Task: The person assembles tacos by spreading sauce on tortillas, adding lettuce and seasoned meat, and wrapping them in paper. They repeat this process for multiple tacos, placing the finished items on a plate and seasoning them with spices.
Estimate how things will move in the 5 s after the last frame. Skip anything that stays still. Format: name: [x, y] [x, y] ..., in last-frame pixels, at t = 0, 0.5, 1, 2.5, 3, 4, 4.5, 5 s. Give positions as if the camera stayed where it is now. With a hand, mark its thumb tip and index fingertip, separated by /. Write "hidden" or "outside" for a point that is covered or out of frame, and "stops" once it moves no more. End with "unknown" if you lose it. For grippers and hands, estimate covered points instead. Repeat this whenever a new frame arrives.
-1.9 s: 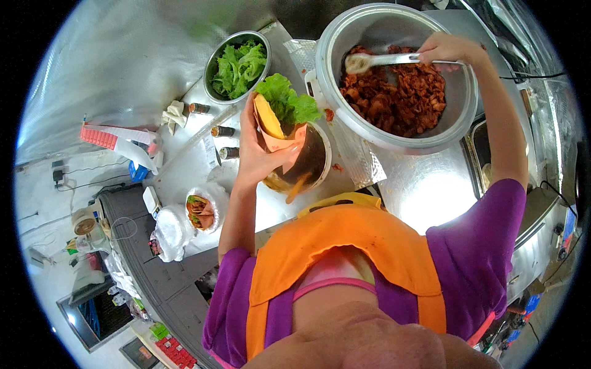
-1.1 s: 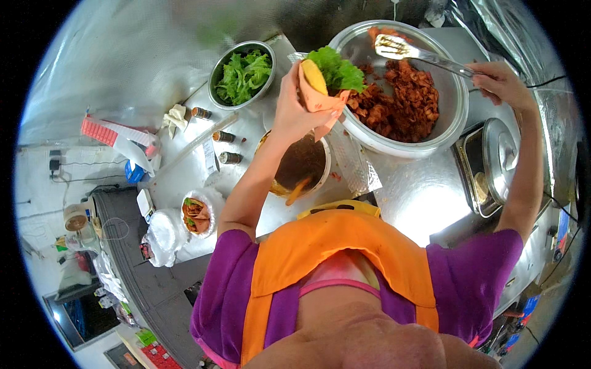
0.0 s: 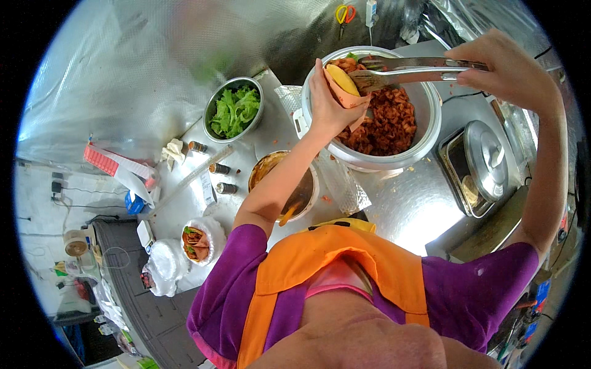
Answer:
meat and lettuce taco in orange paper: [347, 81] [353, 85] [349, 86] [296, 95] [298, 93] [337, 87] [351, 90] [351, 85]
metal tongs: [417, 69] [417, 62] [412, 75] [365, 108] [361, 105] [430, 85] [414, 93] [421, 91]
left hand: [366, 105]/[317, 61] [372, 104]/[323, 59] [364, 106]/[318, 60] [321, 115]/[271, 79] [321, 114]/[275, 79] [349, 108]/[307, 65] [362, 114]/[329, 62] [365, 109]/[329, 59]
right hand: [456, 68]/[451, 52] [473, 75]/[468, 59] [456, 84]/[452, 69] [387, 118]/[389, 108] [381, 117]/[385, 109] [466, 118]/[464, 101] [456, 115]/[448, 92] [474, 117]/[466, 88]

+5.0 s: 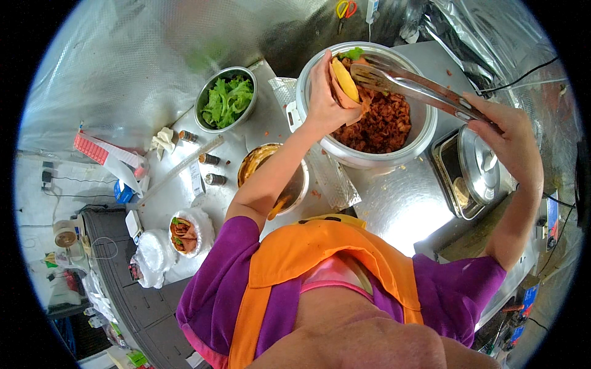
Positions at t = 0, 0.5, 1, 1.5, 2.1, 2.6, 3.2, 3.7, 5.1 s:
meat and lettuce taco in orange paper: [348, 80] [347, 74] [347, 72] [354, 79] [354, 80] [354, 81] [333, 87] [250, 142] [129, 220]
metal tongs: [420, 91] [419, 100] [423, 113] [432, 92] [426, 78] [424, 83] [414, 93] [344, 122] hidden
left hand: [361, 105]/[328, 52] [365, 104]/[323, 52] [364, 103]/[322, 50] [370, 106]/[331, 52] [369, 108]/[325, 55] [368, 109]/[327, 55] [353, 115]/[298, 63] [293, 147]/[222, 135] [173, 270]/[169, 268]
right hand: [473, 121]/[467, 92] [473, 140]/[470, 112] [477, 153]/[478, 120] [481, 135]/[475, 107] [478, 118]/[469, 96] [477, 108]/[464, 87] [439, 107]/[435, 86] [265, 164]/[250, 110] [126, 214]/[129, 205]

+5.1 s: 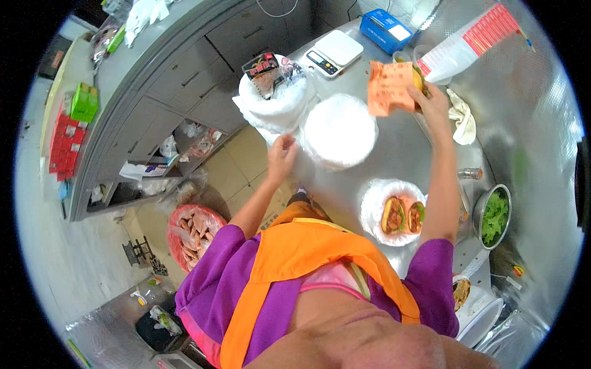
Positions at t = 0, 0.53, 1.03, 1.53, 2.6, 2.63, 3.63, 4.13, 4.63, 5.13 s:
meat and lettuce taco in orange paper: [395, 88] [350, 53] [350, 54] [350, 54] [455, 226] [456, 230] [436, 244] [403, 216] [407, 210] [407, 210]
meat and lettuce taco in orange paper: [416, 217] [416, 217] [416, 217] [416, 217] [416, 217] [416, 217] [404, 230] [394, 234] [396, 229] [392, 221]
meat and lettuce taco in orange paper: [394, 215] [394, 215] [394, 215] [394, 215] [394, 215] [394, 215] [381, 238] [381, 242] [382, 238] [380, 235]
left hand: [295, 146]/[292, 135] [303, 157]/[304, 146] [305, 160]/[306, 147] [305, 161]/[306, 148] [325, 190]/[332, 182] [339, 193]/[347, 185] [402, 235]/[404, 221] [381, 244]/[391, 230] [388, 230]/[397, 219] [375, 177]/[381, 168]
right hand: [409, 87]/[412, 84] [360, 53]/[365, 58] [383, 52]/[379, 73] [371, 46]/[369, 65] [454, 238]/[473, 231] [454, 242]/[474, 236] [432, 254]/[451, 249] [401, 227]/[412, 215] [421, 240]/[438, 225] [466, 336]/[467, 332]

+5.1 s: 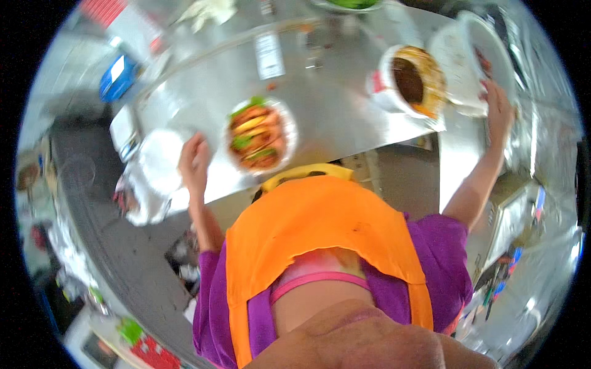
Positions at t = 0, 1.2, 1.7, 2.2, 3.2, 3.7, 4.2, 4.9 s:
left hand: [205, 146]/[201, 136] [220, 182]/[213, 176] [221, 182]/[214, 176] [228, 180]/[220, 174] [237, 156]/[233, 151] [237, 159]/[233, 153] [236, 157]/[231, 151] [230, 166]/[231, 162]
right hand: [488, 87]/[484, 81] [349, 89]/[329, 72] [347, 82]/[328, 66] [351, 79]/[332, 62] [500, 84]/[505, 85] [290, 86]/[282, 78] [358, 121]/[360, 116] [433, 143]/[430, 149]

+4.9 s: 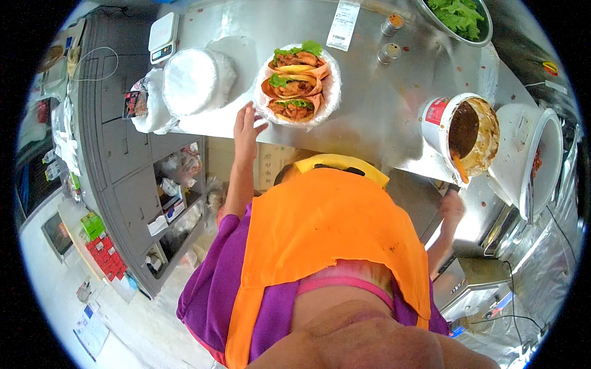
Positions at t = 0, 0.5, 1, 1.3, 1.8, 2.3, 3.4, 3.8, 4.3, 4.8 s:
steel spice shaker with dark seasoning: [388, 54] [388, 54] [388, 54] [388, 53] [386, 59] [343, 65] [242, 119] [250, 113] [256, 137] [361, 78]
left hand: [253, 111]/[255, 107] [380, 152]/[388, 138] [360, 145]/[351, 147] [351, 146]/[356, 142] [353, 139]/[361, 123] [350, 120]/[344, 86] [329, 152]/[343, 104] [326, 157]/[337, 102] [318, 168]/[328, 124] [331, 161]/[341, 122]
right hand: [451, 193]/[446, 196] [370, 156]/[358, 151] [411, 83]/[410, 78] [381, 68]/[402, 51] [379, 70]/[392, 55] [351, 80]/[360, 45] [305, 114]/[296, 81] [306, 105]/[297, 73] [316, 131]/[310, 102] [375, 82]/[393, 56]

